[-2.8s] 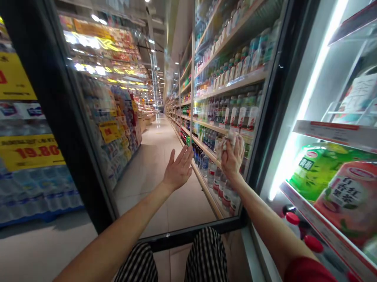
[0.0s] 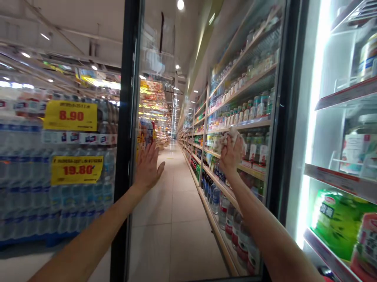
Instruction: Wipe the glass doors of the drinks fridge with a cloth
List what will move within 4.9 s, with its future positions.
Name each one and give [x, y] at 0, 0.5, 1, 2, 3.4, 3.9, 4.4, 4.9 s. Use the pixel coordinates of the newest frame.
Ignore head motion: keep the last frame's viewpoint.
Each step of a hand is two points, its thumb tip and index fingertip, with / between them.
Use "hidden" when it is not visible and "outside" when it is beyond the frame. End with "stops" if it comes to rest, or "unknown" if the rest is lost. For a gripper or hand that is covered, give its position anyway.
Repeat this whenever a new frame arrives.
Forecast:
white cleaning cloth: [230, 143] [211, 140] [163, 159] [220, 135] [201, 153] [215, 148] [217, 156] [199, 174]
left hand: [164, 163]/[161, 147] [159, 161]/[154, 143] [149, 164]/[148, 147] [160, 160]/[160, 143] [188, 151]/[187, 135] [185, 167]/[186, 151] [180, 183]/[184, 168] [205, 181]/[203, 162]
right hand: [216, 152]/[217, 140] [204, 150]/[203, 138] [169, 158]/[159, 150] [212, 144]/[211, 132] [212, 155]/[205, 146] [209, 159]/[205, 148] [211, 170]/[207, 159] [202, 170]/[196, 160]

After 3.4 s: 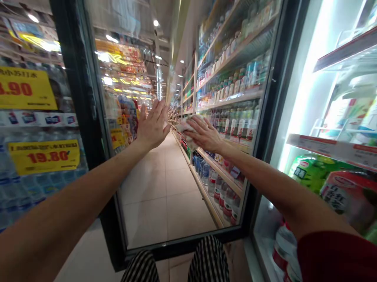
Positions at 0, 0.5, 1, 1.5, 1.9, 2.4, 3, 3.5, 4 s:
white cleaning cloth: [187, 128] [202, 121] [204, 129] [184, 149] [142, 123] [167, 149] [151, 147] [167, 153] [186, 170]
left hand: [171, 125]/[169, 106] [169, 143]/[169, 125] [166, 160]/[168, 144] [191, 155]/[187, 135] [158, 139]/[162, 124] [164, 159]/[173, 148] [155, 169]/[163, 159] [165, 168]/[174, 161] [179, 167]/[189, 162]
right hand: [199, 129]/[191, 119] [196, 133]/[191, 121] [198, 145]/[194, 133] [187, 144]/[180, 134] [203, 144]/[204, 131] [196, 161]/[198, 148] [197, 173]/[197, 160] [197, 176]/[195, 163] [202, 176]/[201, 163]

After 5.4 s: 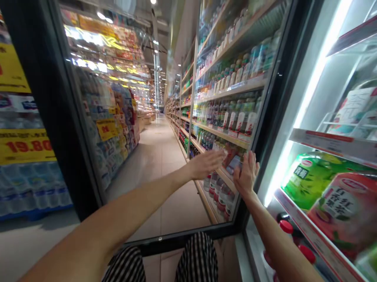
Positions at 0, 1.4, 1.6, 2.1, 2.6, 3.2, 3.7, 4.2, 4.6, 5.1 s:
white cleaning cloth: [219, 156] [189, 170] [162, 135] [144, 174] [120, 153] [141, 152] [165, 162] [198, 158] [209, 162] [238, 143]
left hand: [213, 164]/[221, 160] [181, 171]/[193, 169] [162, 161]/[174, 155] [131, 175]/[144, 171] [120, 172]/[130, 163] [141, 167]/[128, 144] [139, 168]/[126, 149] stops
right hand: [237, 166]/[245, 153] [212, 169]/[213, 155] [203, 169]/[203, 155] [181, 170]/[177, 155] [178, 170]/[172, 155] [142, 164]/[135, 151] [175, 165]/[167, 155] [193, 166]/[189, 156] [202, 168]/[199, 157] [221, 150]/[227, 137]

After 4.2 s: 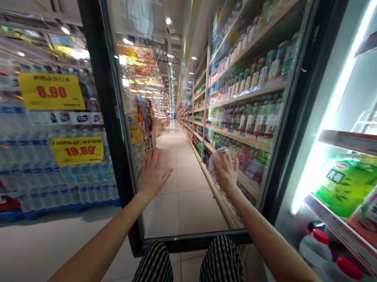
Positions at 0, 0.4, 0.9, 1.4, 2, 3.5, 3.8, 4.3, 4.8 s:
white cleaning cloth: [220, 160] [231, 163] [260, 146] [229, 138] [264, 115] [174, 133] [165, 127] [145, 113] [158, 102]
left hand: [171, 168]/[161, 151] [172, 168]/[161, 152] [171, 167]/[161, 151] [174, 150]/[169, 134] [174, 139]/[169, 120] [152, 138]/[144, 119] [153, 139]/[150, 120] [159, 118]/[154, 102] [176, 124]/[178, 104]
right hand: [216, 167]/[212, 158] [224, 170]/[222, 159] [242, 152]/[249, 139] [231, 145]/[228, 136] [245, 123]/[248, 111] [180, 135]/[169, 128] [170, 134]/[161, 121] [207, 135]/[209, 117] [211, 134]/[213, 117]

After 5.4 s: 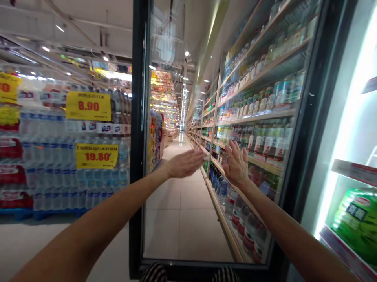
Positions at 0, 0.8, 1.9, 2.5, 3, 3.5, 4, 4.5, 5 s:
white cleaning cloth: [201, 157] [193, 170] [221, 189] [234, 159] [241, 171] [225, 159] [251, 162] [279, 154] [259, 136]
left hand: [195, 165]/[206, 156] [183, 181]/[194, 174] [211, 189]/[225, 188] [226, 174]/[237, 166] [234, 174]/[245, 165] [209, 180]/[208, 160] stops
right hand: [225, 159]/[226, 143] [227, 178]/[225, 164] [239, 186]/[237, 173] [248, 189]/[248, 175] [248, 189]/[250, 175] [230, 166]/[227, 156] [245, 169]/[244, 158] [257, 156]/[262, 145] [250, 144]/[252, 132]

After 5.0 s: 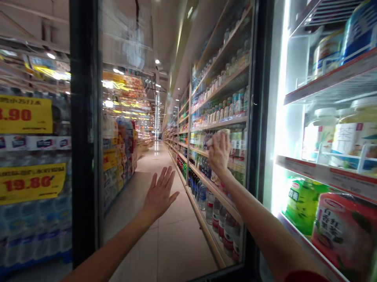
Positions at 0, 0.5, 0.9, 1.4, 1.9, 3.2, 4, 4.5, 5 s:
white cleaning cloth: [220, 142] [195, 140] [197, 134] [214, 134] [219, 143] [214, 181] [214, 201] [223, 193] [190, 178]
left hand: [178, 189]/[176, 172] [169, 166]/[168, 149] [161, 155]/[162, 138] [161, 155]/[160, 137] [164, 157]/[161, 138] [182, 194]/[184, 178] [174, 219]/[179, 203] [168, 225]/[173, 208] [151, 207]/[151, 189]
right hand: [214, 150]/[214, 139] [202, 145]/[198, 133] [202, 139]/[200, 126] [202, 144]/[204, 130] [207, 152]/[211, 139] [211, 188]/[212, 175] [205, 213]/[206, 199] [206, 205]/[210, 191] [186, 194]/[180, 183]

